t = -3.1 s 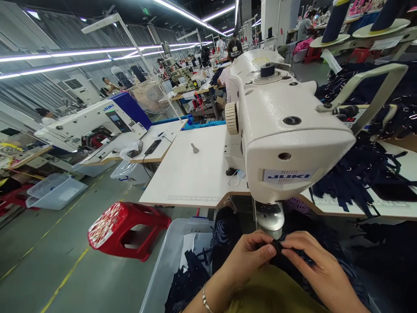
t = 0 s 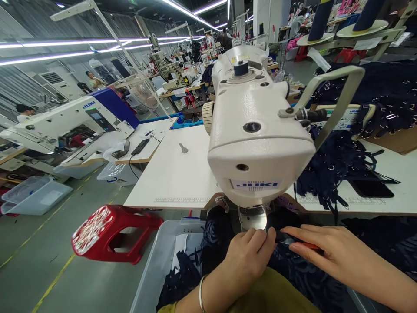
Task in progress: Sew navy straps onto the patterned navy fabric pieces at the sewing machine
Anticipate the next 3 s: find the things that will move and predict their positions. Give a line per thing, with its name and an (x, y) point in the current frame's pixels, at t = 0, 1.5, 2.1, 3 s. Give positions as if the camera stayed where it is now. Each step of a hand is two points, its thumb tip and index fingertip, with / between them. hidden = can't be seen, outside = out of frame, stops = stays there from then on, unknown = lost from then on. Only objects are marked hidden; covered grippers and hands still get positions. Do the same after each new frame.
red thread snips: hidden (306, 246) (306, 237) (322, 260)
left hand: (270, 241)/(273, 229) (275, 245)/(274, 236) (279, 246)/(277, 238) (283, 256)/(289, 244)

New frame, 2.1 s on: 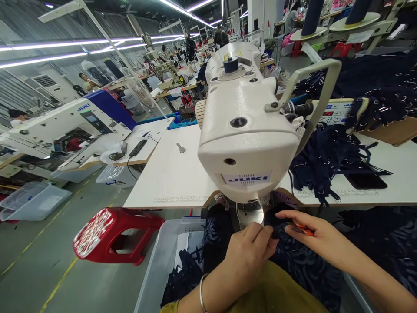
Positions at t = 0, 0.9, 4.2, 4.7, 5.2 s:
red thread snips: (301, 230) (316, 250) hidden hidden hidden
metal bobbin case: hidden (274, 261) hidden hidden (207, 218)
empty metal bobbin: hidden (284, 237) hidden (389, 153) (220, 63)
left hand: (275, 239)/(273, 232) (279, 249)/(286, 237) unknown
right hand: (284, 231)/(277, 220) (292, 246)/(296, 260) (299, 254)/(287, 239) (391, 158)/(369, 142) (219, 67)/(211, 71)

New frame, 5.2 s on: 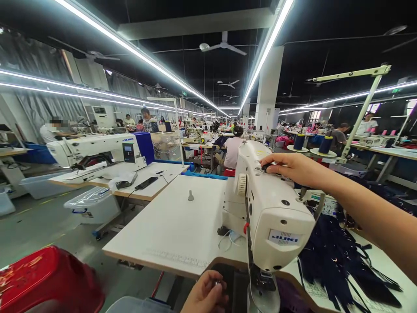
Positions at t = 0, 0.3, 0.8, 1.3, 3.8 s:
metal bobbin case: (218, 284) (206, 247) (198, 237) stops
left hand: (220, 280)/(220, 279) (212, 245)/(210, 246) (201, 235)/(202, 238) (203, 237)/(202, 238) (204, 238)/(203, 238)
right hand: (267, 168)/(260, 167) (270, 153)/(263, 150) (273, 165)/(266, 167) (271, 150)/(265, 140) (270, 162)/(275, 167)

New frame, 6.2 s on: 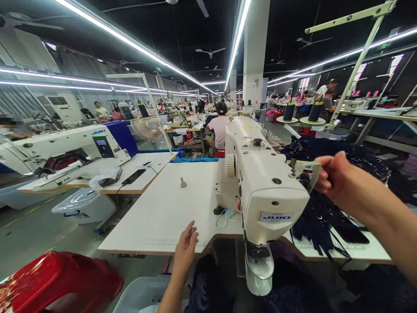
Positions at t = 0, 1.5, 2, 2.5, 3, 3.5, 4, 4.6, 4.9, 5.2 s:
metal bobbin case: (193, 230) (290, 292) (299, 298) (304, 302) (308, 306) (313, 309) (312, 290) (316, 297) (310, 291) (310, 294)
left hand: (193, 230)/(193, 221) (296, 305)/(295, 283) (303, 305)/(304, 291) (307, 305)/(307, 292) outside (314, 297)/(317, 307) (314, 279)/(306, 265) (320, 286)/(304, 267) (312, 286)/(309, 275) (318, 294)/(308, 277)
right hand: (332, 155)/(312, 169) (318, 281)/(308, 287) (315, 296)/(299, 272) outside (329, 298)/(323, 301) (344, 255)/(337, 253) (341, 273)/(343, 275) (312, 276)/(323, 287) (331, 280)/(338, 282) (321, 284)/(315, 286)

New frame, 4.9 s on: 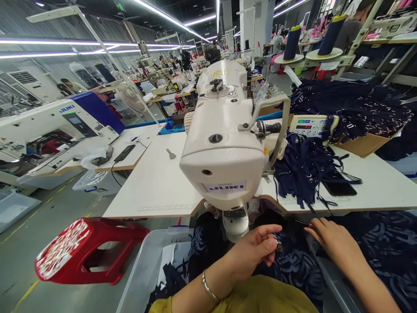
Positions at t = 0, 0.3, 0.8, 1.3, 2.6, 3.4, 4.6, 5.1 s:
metal bobbin case: (278, 244) (277, 247) (274, 253) (268, 247) (270, 248) (272, 250) hidden hidden
patterned navy fabric piece: (298, 268) (298, 268) (298, 268) (298, 268) (298, 268) (298, 268) (285, 257) (288, 262)
left hand: (279, 242)/(281, 230) (282, 249)/(280, 232) (280, 260)/(270, 249) (263, 242)/(267, 244) (267, 245)/(270, 247) (271, 250)/(272, 247) (226, 224)/(229, 224) (226, 219)/(226, 219)
right hand: (305, 229)/(312, 229) (291, 237)/(286, 237) (276, 241)/(277, 253) (274, 244)/(277, 261) (275, 245)/(278, 261) (276, 247)/(275, 253) (266, 252)/(266, 248) (298, 258)/(301, 251)

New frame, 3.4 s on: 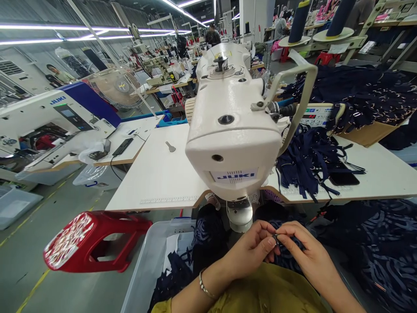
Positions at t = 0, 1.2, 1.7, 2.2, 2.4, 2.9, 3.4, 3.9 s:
patterned navy fabric piece: (290, 259) (285, 244) (289, 248) (304, 258) (295, 253) (281, 253) (270, 250) (266, 261)
left hand: (276, 238)/(276, 235) (230, 214)/(233, 214) (229, 210)/(229, 210) unknown
right hand: (280, 235)/(278, 241) (267, 240)/(267, 236) (298, 245)/(301, 238) (314, 242)/(303, 221) (307, 233)/(296, 212) (297, 231)/(287, 211) (287, 230)/(278, 219) (259, 237)/(259, 242)

